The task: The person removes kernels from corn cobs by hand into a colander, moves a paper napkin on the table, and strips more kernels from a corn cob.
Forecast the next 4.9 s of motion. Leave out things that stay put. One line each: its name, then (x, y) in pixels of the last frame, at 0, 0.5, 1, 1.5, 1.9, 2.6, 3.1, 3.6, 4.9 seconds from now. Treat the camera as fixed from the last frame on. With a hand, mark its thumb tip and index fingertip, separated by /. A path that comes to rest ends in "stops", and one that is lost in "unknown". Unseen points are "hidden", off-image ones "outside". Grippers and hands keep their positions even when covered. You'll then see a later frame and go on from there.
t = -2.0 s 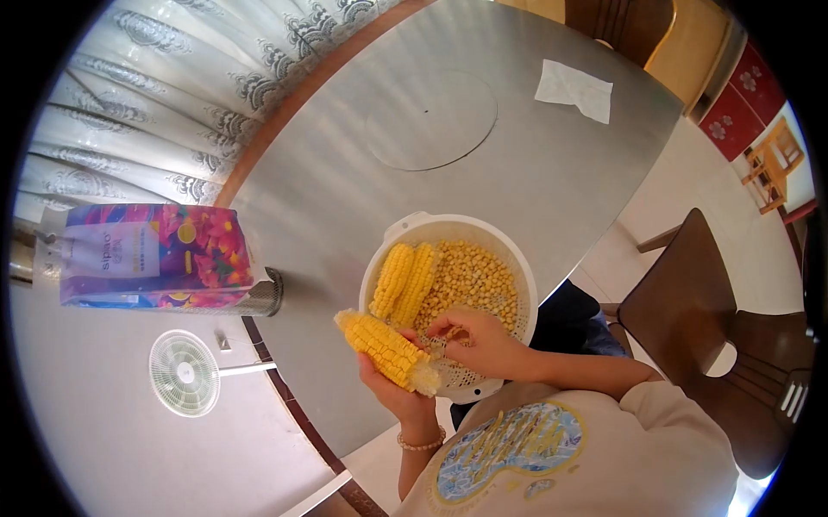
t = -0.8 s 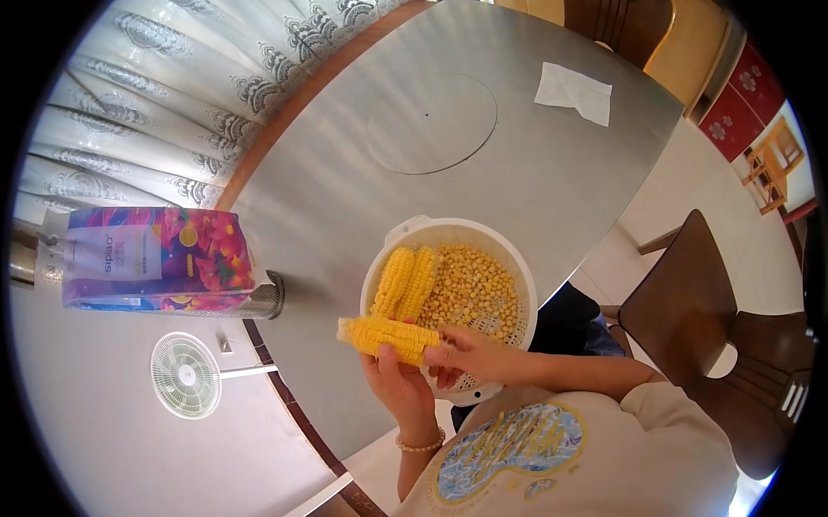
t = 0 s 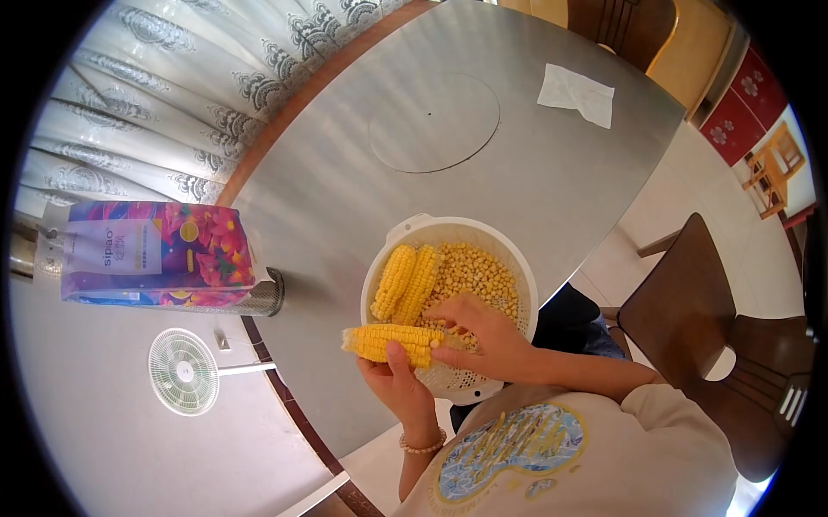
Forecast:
partly shelled corn cob: (399, 345) (400, 352) (401, 347) (392, 348) (428, 336) (447, 296) (453, 299) (450, 294) (454, 303)
left hand: (388, 344)/(377, 332) (379, 342)/(381, 333) (385, 341)/(382, 333) (375, 344)/(371, 339) (392, 337)/(411, 315) (463, 342)/(450, 324) (449, 343)/(452, 335) (445, 334)/(448, 340) (451, 340)/(449, 346)
right hand: (439, 347)/(436, 317) (442, 340)/(444, 332) (445, 352)/(444, 340) (453, 340)/(451, 329) (426, 341)/(423, 325) (437, 304)/(451, 275) stops

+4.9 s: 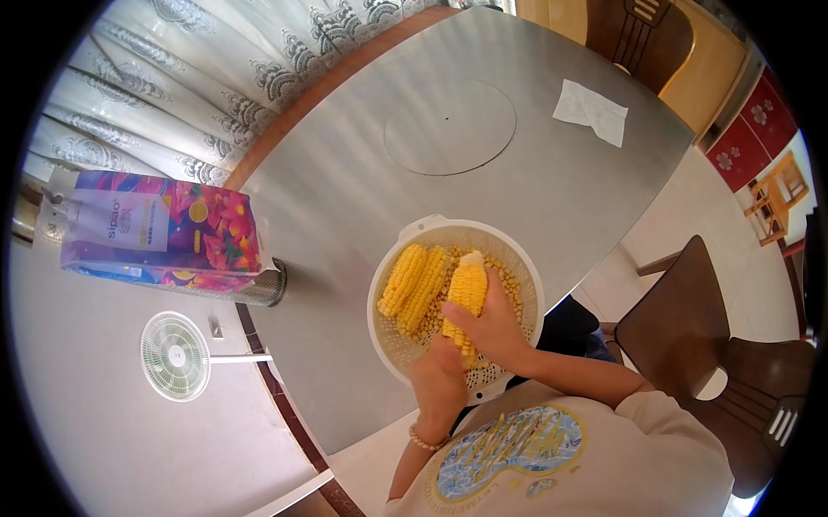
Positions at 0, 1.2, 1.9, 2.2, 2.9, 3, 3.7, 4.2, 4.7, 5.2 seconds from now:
partly shelled corn cob: (464, 304) (465, 296) (465, 295) (465, 301) (465, 303) (464, 304) (467, 303) (466, 305) (413, 321) (415, 326)
left hand: (460, 340)/(455, 346) (448, 337)/(446, 317) (463, 336)/(440, 313) (441, 335)/(435, 319) (444, 332)/(440, 320) (438, 332)/(432, 319) (423, 331)/(425, 315) (425, 328)/(442, 309) (409, 329)/(417, 308) (399, 333)/(418, 309)
right hand: (448, 305)/(465, 273) (451, 297)/(473, 274) (453, 293)/(474, 273) (453, 293)/(471, 278) (453, 295)/(473, 282) (453, 295)/(472, 281) (458, 290)/(468, 273) (469, 296)/(453, 277) (444, 329)/(447, 299) (441, 350)/(435, 328)

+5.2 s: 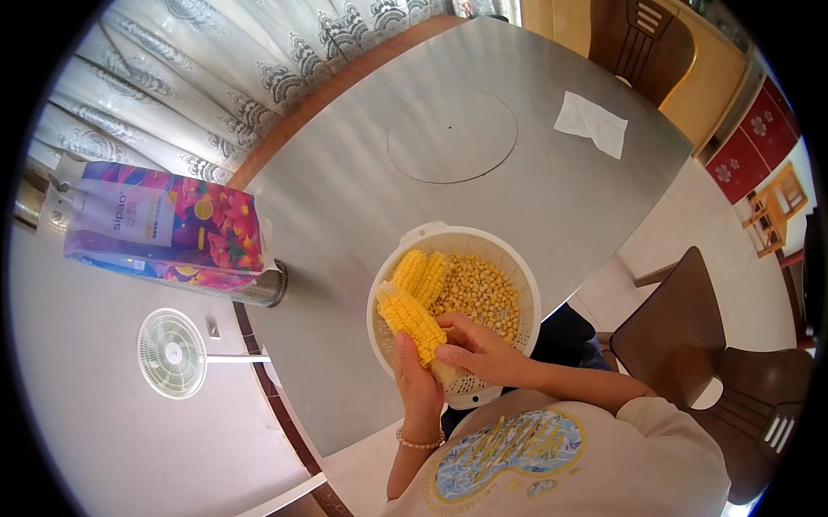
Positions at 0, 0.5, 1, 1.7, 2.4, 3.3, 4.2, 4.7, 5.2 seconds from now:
partly shelled corn cob: (414, 328) (415, 330) (411, 335) (414, 333) (426, 323) (390, 341) (384, 343) (388, 343) (392, 341)
left hand: (398, 334)/(417, 313) (396, 333)/(414, 313) (390, 337)/(416, 321) (403, 336)/(417, 318) (421, 327)/(423, 312) (372, 348)/(396, 328) (365, 352)/(383, 328) (373, 352)/(384, 324) (381, 351)/(385, 332)
right hand: (438, 352)/(433, 331) (448, 351)/(437, 334) (444, 351)/(436, 340) (451, 348)/(447, 344) (453, 353)/(448, 329) (467, 313)/(458, 311) (483, 355)/(480, 352) (476, 343)/(472, 335) (517, 251)/(518, 250)

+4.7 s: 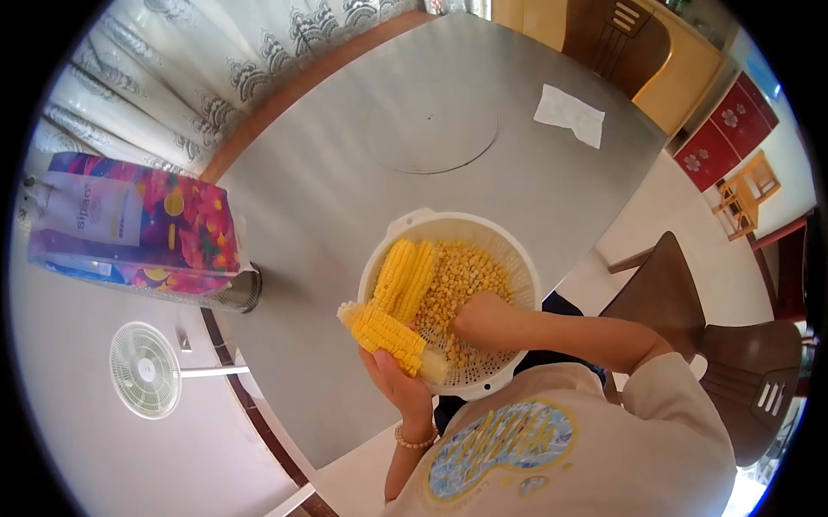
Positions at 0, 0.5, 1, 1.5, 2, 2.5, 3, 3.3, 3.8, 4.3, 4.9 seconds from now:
partly shelled corn cob: (388, 340) (390, 338) (395, 337) (398, 335) (397, 335) (399, 331) (399, 329) (398, 330) (399, 331) (396, 327) (394, 324)
white paper napkin: (571, 115) (571, 115) (571, 115) (570, 114) (548, 153) stops
left hand: (374, 351)/(380, 320) (380, 350)/(381, 329) (384, 346)/(385, 327) (386, 342)/(386, 324) (387, 343)/(386, 325) (390, 338)/(387, 323) (390, 341)/(388, 325) (390, 341)/(387, 324) (390, 341)/(387, 323) (392, 337)/(382, 320) (394, 332)/(379, 317)
right hand: (472, 334)/(467, 327) (517, 236)/(516, 235) (591, 111)/(589, 108) (578, 155)/(580, 143) (608, 138)/(609, 137) (614, 128)/(619, 130) (590, 153)/(588, 151) (583, 157)/(577, 153) (586, 155)/(582, 150) (573, 178)/(569, 172) (487, 321)/(480, 315)

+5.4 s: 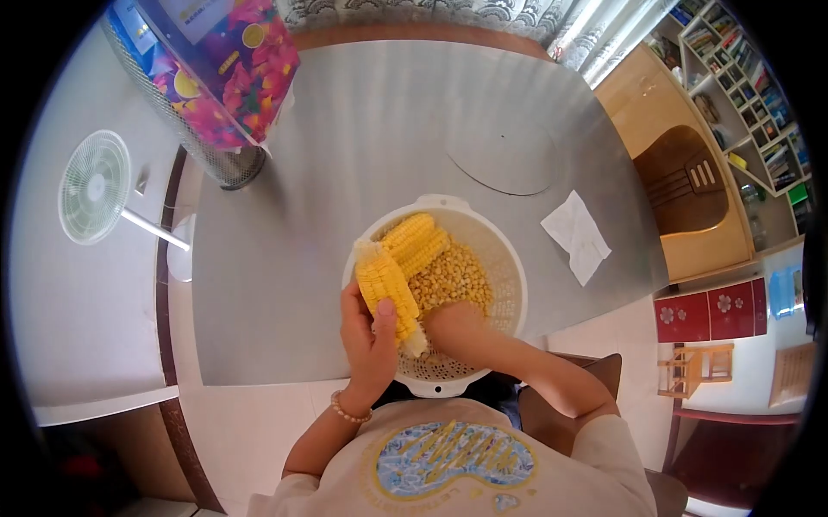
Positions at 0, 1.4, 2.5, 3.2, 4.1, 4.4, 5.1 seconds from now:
left hand: (386, 301)/(374, 276) (385, 305)/(381, 280) (371, 297)/(365, 272) (373, 301)/(362, 277) (370, 303)/(369, 274) stops
right hand: (441, 332)/(440, 329) (466, 321)/(453, 309) (458, 323)/(455, 308) (443, 316)/(439, 308) (459, 317)/(459, 315) (463, 324)/(464, 326) (584, 246)/(580, 247)

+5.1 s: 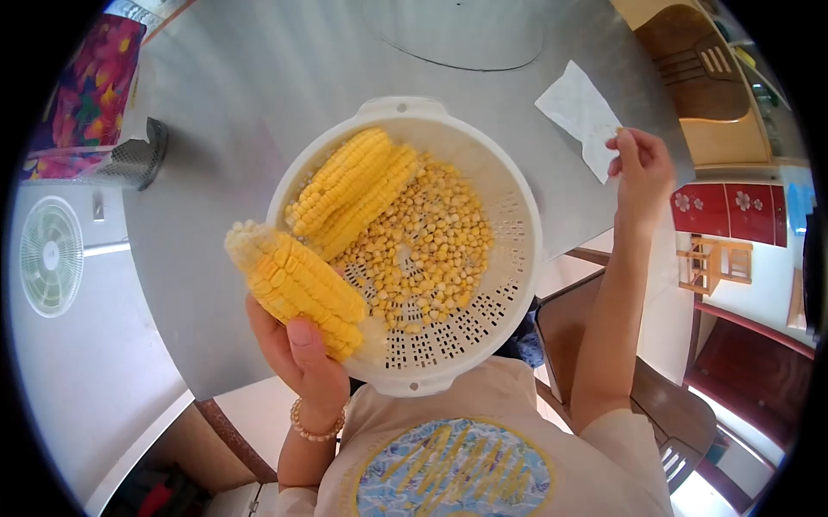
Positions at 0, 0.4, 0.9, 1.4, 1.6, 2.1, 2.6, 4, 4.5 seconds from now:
partly shelled corn cob: (303, 292) (310, 286) (341, 260) (357, 257) (367, 261) (367, 263) (360, 260) (378, 258) (370, 259)
left hand: (285, 320)/(278, 259) (292, 315)/(280, 261) (298, 274)/(319, 235) (343, 270)/(359, 241) (351, 268)/(357, 234) (344, 263)/(367, 243) (327, 260)/(368, 245) (358, 263)/(364, 240) (337, 259)/(361, 242)
right hand: (624, 143)/(617, 143) (605, 128)/(603, 128) (417, 298)/(414, 258) (387, 328)/(399, 290) (391, 328)/(402, 296) (418, 312)/(410, 293) (409, 307)/(403, 282) (394, 323)/(400, 281) (395, 322)/(395, 272)

